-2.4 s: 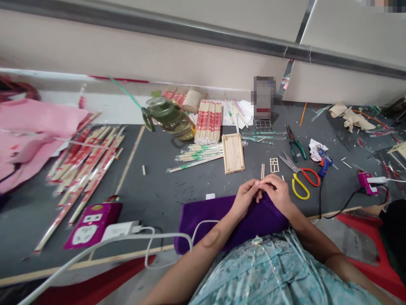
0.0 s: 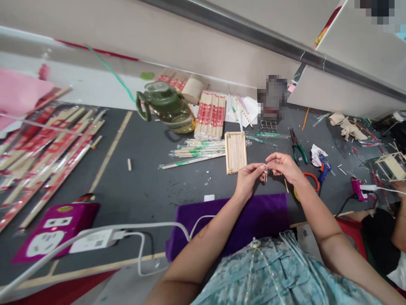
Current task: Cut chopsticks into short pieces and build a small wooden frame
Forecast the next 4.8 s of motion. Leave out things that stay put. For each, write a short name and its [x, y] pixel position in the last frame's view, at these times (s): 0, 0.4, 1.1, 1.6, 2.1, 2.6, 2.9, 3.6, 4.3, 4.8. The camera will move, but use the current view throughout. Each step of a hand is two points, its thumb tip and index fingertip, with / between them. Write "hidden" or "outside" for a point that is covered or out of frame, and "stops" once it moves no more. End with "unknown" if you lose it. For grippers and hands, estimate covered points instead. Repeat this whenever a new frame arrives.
scissors with red and yellow handles: [304, 180] [304, 180] [304, 180] [304, 180] [304, 180] [304, 180] [302, 178] [307, 177] [286, 177] [281, 176]
short chopstick piece: [263, 166] [265, 166] [269, 169] [269, 168] [268, 165] [265, 165] [262, 162] [261, 160] [269, 152] [273, 157]
longer chopstick piece: [268, 164] [271, 169] [272, 169] [273, 168] [272, 165] [268, 163] [264, 161] [264, 158] [272, 150] [276, 154]
left hand: [267, 166]/[266, 166] [266, 166]/[265, 167] [267, 168]/[269, 169] [269, 169]/[269, 170] [266, 166]/[265, 170] [263, 164]/[262, 167] [259, 162]/[259, 163] [261, 161]/[260, 163] [269, 152]/[268, 156] [273, 156]/[273, 160]
right hand: [266, 165]/[267, 161] [268, 163]/[269, 166] [271, 168]/[272, 170] [270, 168]/[272, 170] [276, 165]/[275, 164] [301, 169]/[298, 168] [301, 180]/[300, 174] [306, 185]/[306, 173] [278, 179]/[277, 164] [280, 184]/[274, 165]

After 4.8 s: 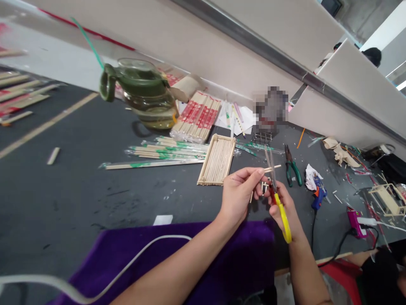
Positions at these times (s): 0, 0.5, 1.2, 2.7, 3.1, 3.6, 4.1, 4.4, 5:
scissors with red and yellow handles: hidden hidden [277, 186] [280, 179] [277, 175] [281, 177] [321, 184] [314, 186] [295, 188]
short chopstick piece: [267, 171] [269, 173] [268, 172] [266, 171] [266, 173] [267, 172] [263, 182] [261, 186] hidden
longer chopstick piece: [271, 169] [274, 170] [273, 170] [271, 170] [270, 169] [271, 169] [289, 164] [278, 168] [265, 175]
left hand: [267, 170]/[266, 175] [269, 171]/[266, 176] [268, 171]/[267, 174] [268, 168]/[264, 170] [267, 169]/[264, 172] [268, 170]/[265, 171] [258, 179]/[261, 182] [264, 173]/[265, 175] [261, 178]/[262, 184]
right hand: [272, 209]/[267, 184] [271, 207]/[266, 189] [271, 205]/[267, 192] [266, 201]/[262, 196] [265, 202]/[264, 198] [264, 201]/[264, 193] [282, 192]/[283, 186] [277, 196]/[277, 191] [266, 207]/[266, 200]

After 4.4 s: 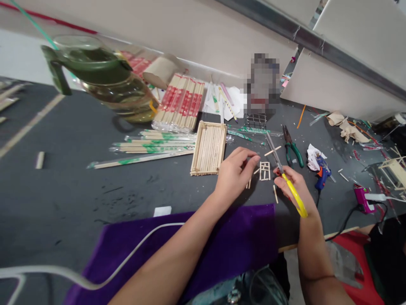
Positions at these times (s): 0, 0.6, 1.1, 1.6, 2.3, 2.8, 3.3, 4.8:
scissors with red and yellow handles: [284, 175] [272, 182] [270, 183] [275, 189] [272, 185] [273, 186] [274, 189] [271, 184]
longer chopstick piece: [273, 151] [259, 159] [259, 159] [264, 165] [261, 161] [262, 162] [262, 166] [258, 163]
left hand: [257, 158]/[259, 160] [255, 163]/[257, 169] [254, 163]/[255, 170] [263, 169]/[259, 176] [258, 166]/[256, 169] [258, 166]/[260, 174] [262, 172]/[258, 182] [257, 167]/[255, 175]
right hand: [273, 180]/[274, 175] [263, 191]/[265, 184] [263, 191]/[264, 183] [266, 197]/[268, 186] [263, 194]/[266, 187] [266, 194]/[267, 186] [266, 198]/[267, 190] [261, 194]/[267, 189]

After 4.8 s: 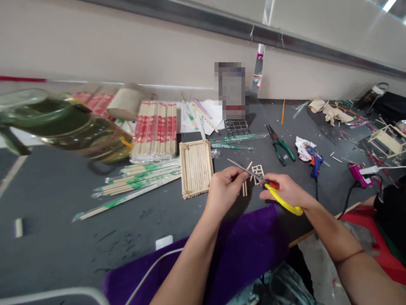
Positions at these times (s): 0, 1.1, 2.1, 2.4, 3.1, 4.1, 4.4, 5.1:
longer chopstick piece: [247, 169] [248, 169] [250, 169] [250, 168] [254, 173] stops
left hand: [248, 173]/[248, 180] [250, 175]/[247, 179] [253, 175]/[250, 180] [251, 172]/[250, 176] [258, 178]/[254, 183] stops
right hand: [258, 197]/[264, 191] [258, 199]/[263, 191] [261, 199]/[265, 191] [260, 196]/[264, 189] [266, 202]/[268, 191] stops

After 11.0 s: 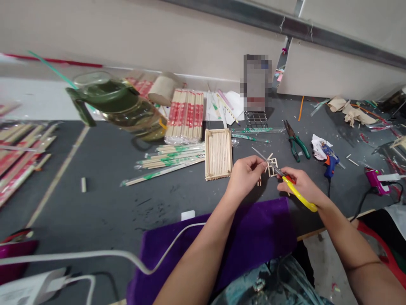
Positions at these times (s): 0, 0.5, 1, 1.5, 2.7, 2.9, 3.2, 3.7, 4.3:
scissors with red and yellow handles: [283, 177] [286, 180] [282, 177] [286, 181] [312, 176] stops
left hand: [268, 165]/[266, 171] [271, 169]/[269, 175] [267, 165]/[266, 171] [272, 168]/[269, 173] [259, 158]/[263, 162] [259, 159]/[261, 164] [260, 163]/[261, 168] [255, 165]/[259, 169] [255, 158]/[259, 158]
right hand: [276, 187]/[278, 181] [279, 192]/[280, 183] [276, 187]/[278, 181] [278, 191]/[279, 183] [271, 159]/[266, 153] [266, 159]/[265, 158] [268, 162]/[268, 166] [267, 162]/[265, 169] [279, 152]/[277, 151]

